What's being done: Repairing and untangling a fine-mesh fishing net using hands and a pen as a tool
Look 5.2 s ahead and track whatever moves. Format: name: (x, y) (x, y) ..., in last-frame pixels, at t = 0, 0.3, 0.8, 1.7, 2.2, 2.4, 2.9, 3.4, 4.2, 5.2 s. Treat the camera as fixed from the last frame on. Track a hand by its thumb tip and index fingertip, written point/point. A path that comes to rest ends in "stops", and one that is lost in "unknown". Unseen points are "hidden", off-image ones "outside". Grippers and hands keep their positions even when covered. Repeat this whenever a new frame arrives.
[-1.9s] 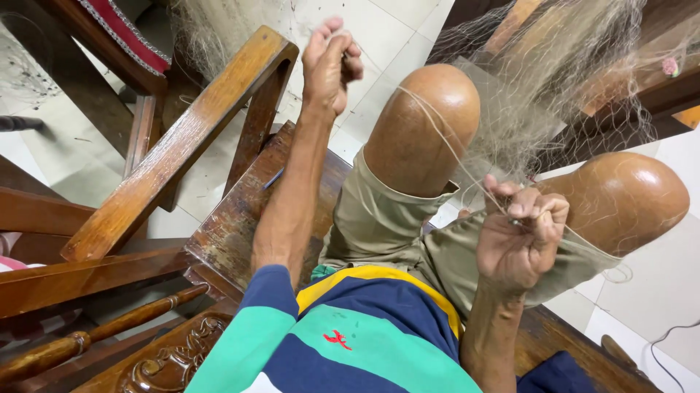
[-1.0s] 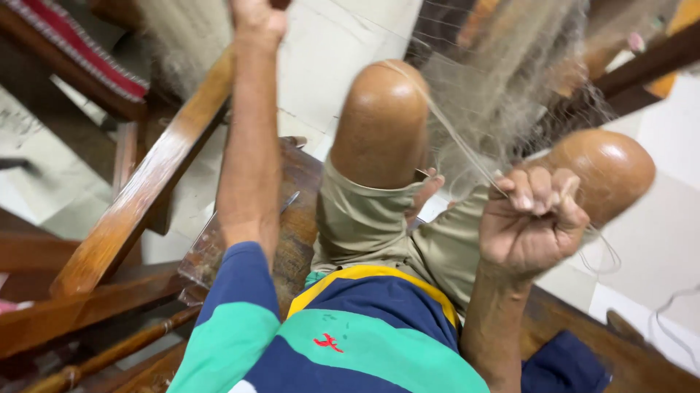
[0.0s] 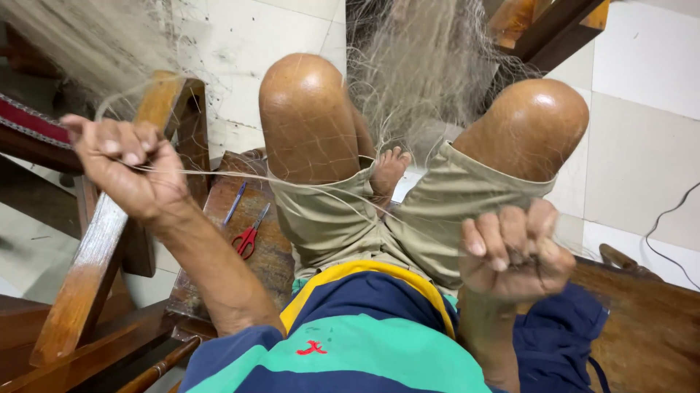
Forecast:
fine-mesh fishing net with edge cord: (410, 98) (406, 112) (409, 115) (408, 111) (413, 112) (415, 112) (416, 110) (415, 113) (415, 112) (401, 115)
left hand: (89, 120)/(75, 114) (198, 85)/(200, 96) (241, 57)/(251, 49) (355, 184)/(370, 191) (359, 185)/(372, 187) (392, 203)/(400, 182) (427, 250)/(430, 197) (431, 213)/(433, 210) (432, 218)/(434, 213) (375, 198)/(382, 199)
right hand: (535, 246)/(532, 247) (452, 206)/(450, 215) (448, 207)/(441, 209) (439, 209)/(424, 184) (471, 218)/(460, 202) (467, 218)/(457, 204) (474, 221)/(461, 205) (471, 229)/(456, 222) (512, 238)/(508, 231) (512, 239)/(509, 231)

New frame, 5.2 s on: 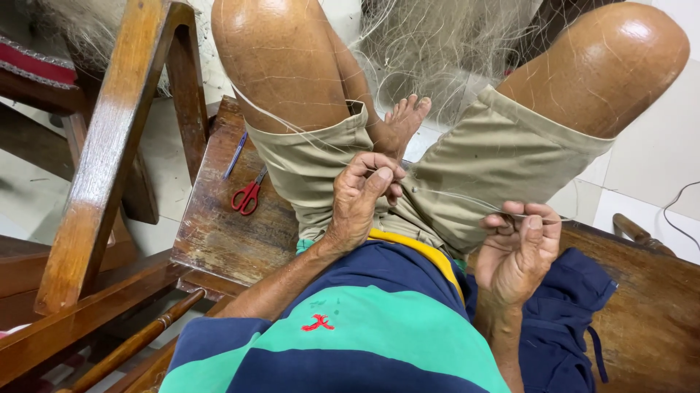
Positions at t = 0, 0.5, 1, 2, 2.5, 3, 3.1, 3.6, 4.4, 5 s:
left hand: (389, 168)/(396, 170) (393, 176)/(397, 174) (391, 184)/(392, 180) (351, 145)/(361, 159) (358, 146)/(368, 157) (360, 146)/(370, 156) (360, 147)/(371, 156) (356, 145)/(366, 153) (375, 154)/(368, 140) (382, 162)/(366, 142)
right hand: (537, 221)/(535, 211) (445, 219)/(440, 177) (398, 173)/(401, 166) (433, 174)/(430, 182) (455, 169)/(442, 171) (409, 192)/(416, 156) (397, 193)/(407, 159) (401, 189)/(402, 186) (435, 179)/(435, 183) (437, 180)/(442, 187)

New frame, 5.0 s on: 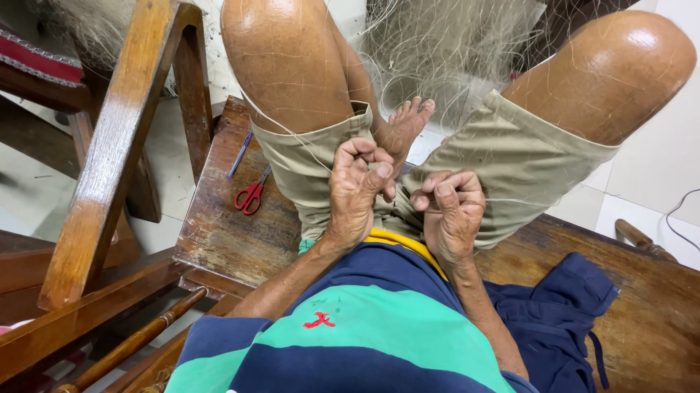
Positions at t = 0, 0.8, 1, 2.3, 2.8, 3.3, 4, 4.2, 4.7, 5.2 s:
fine-mesh fishing net with edge cord: (433, 68) (434, 67) (434, 69) (434, 69) (437, 68) (439, 68) (442, 65) (441, 68) (463, 69) (458, 65)
left hand: (388, 163)/(372, 143) (366, 146)/(367, 157) (359, 144)/(360, 151) (359, 145)/(365, 145) (353, 152)/(359, 149) (263, 101)/(276, 111) (212, 95)/(217, 102) (219, 73)/(225, 78) (258, 55)/(263, 44) (226, 154)/(237, 148)
right hand: (442, 182)/(446, 189) (431, 184)/(439, 190) (439, 181)/(445, 188) (400, 192)/(403, 190) (407, 194)/(409, 201) (412, 192)/(416, 201) (420, 182)/(420, 189) (418, 178)/(419, 187) (427, 185)/(426, 191) (426, 179)/(422, 170)

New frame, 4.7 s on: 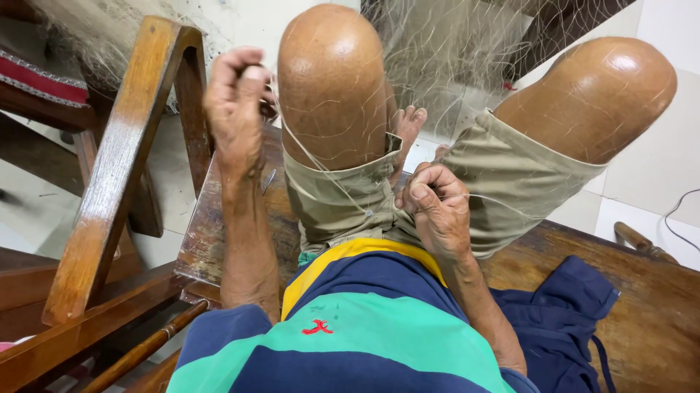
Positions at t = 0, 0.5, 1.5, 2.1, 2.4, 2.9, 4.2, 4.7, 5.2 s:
fine-mesh fishing net with edge cord: (446, 76) (443, 74) (427, 62) (436, 69) (435, 75) stops
blue pen-like netting needle: (239, 163) (239, 163) (247, 163) (237, 155) (191, 104) (245, 198) (368, 177) (363, 173) (352, 167)
left hand: (254, 70)/(259, 59) (223, 161)/(235, 156) (247, 174)/(235, 171) (238, 160)/(236, 166) (197, 118)/(200, 124) (254, 215)/(265, 209) (381, 184)/(381, 180) (384, 176)/(386, 174) (376, 170)/(380, 174)
right hand: (418, 187)/(418, 194) (418, 183)/(414, 174) (426, 203)/(415, 173) (428, 205)/(416, 180) (439, 199)/(424, 174) (433, 183)/(428, 157) (398, 177)/(398, 174) (409, 176)/(408, 182) (446, 168)/(439, 176)

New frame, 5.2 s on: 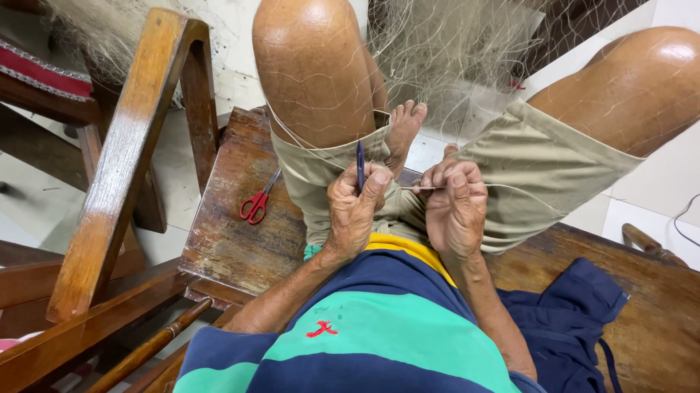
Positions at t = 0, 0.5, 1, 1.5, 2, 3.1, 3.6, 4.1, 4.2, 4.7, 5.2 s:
blue pen-like netting needle: (360, 168) (363, 173) (367, 173) (420, 261) (432, 200) (394, 180) (401, 176) (398, 170) (397, 170) (384, 202) (352, 206)
left hand: (384, 171)/(389, 176) (389, 174)/(391, 176) (392, 179)/(386, 168) (445, 253)/(439, 255) (440, 206)/(437, 169) (423, 188)/(424, 192) (425, 181)/(426, 184) (426, 174)/(425, 183) (427, 175)/(426, 182) (413, 215)/(418, 210) (366, 207)/(368, 203)
right hand: (457, 171)/(449, 178) (472, 176)/(461, 159) (462, 187)/(461, 180) (464, 189)/(462, 191) (462, 195)/(463, 193) (501, 198)/(488, 201) (446, 198)/(454, 181) (445, 193)/(442, 194) (446, 191)/(443, 194) (452, 192)/(448, 194) (455, 200)/(451, 199)

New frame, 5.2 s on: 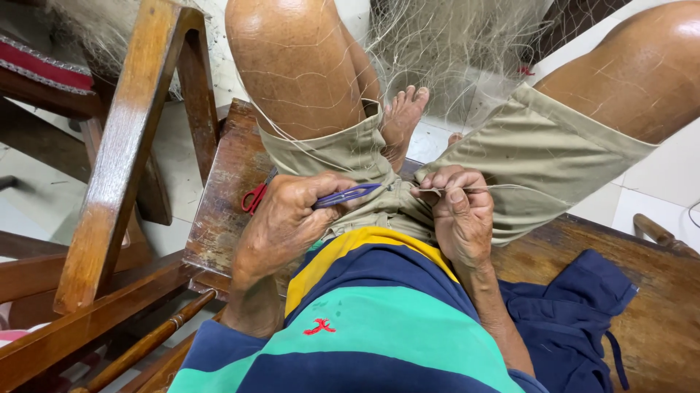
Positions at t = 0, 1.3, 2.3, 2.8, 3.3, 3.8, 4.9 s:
fine-mesh fishing net with edge cord: (443, 61) (440, 60) (445, 61) (448, 61) (448, 61) (458, 62) (452, 62)
blue pen-like netting needle: (346, 195) (354, 171) (361, 170) (338, 210) (373, 132) (441, 85) (411, 45)
left hand: (360, 197)/(362, 193) (377, 190)/(372, 189) (382, 189)/(379, 186) (344, 232)/(336, 231) (385, 192)/(422, 204) (437, 142)/(463, 175) (412, 98)/(445, 138)
right hand: (455, 188)/(451, 188) (449, 196)/(447, 196) (430, 196)/(435, 173) (431, 197)/(437, 173) (434, 194)/(440, 169) (440, 201)/(440, 168) (426, 202)/(436, 173)

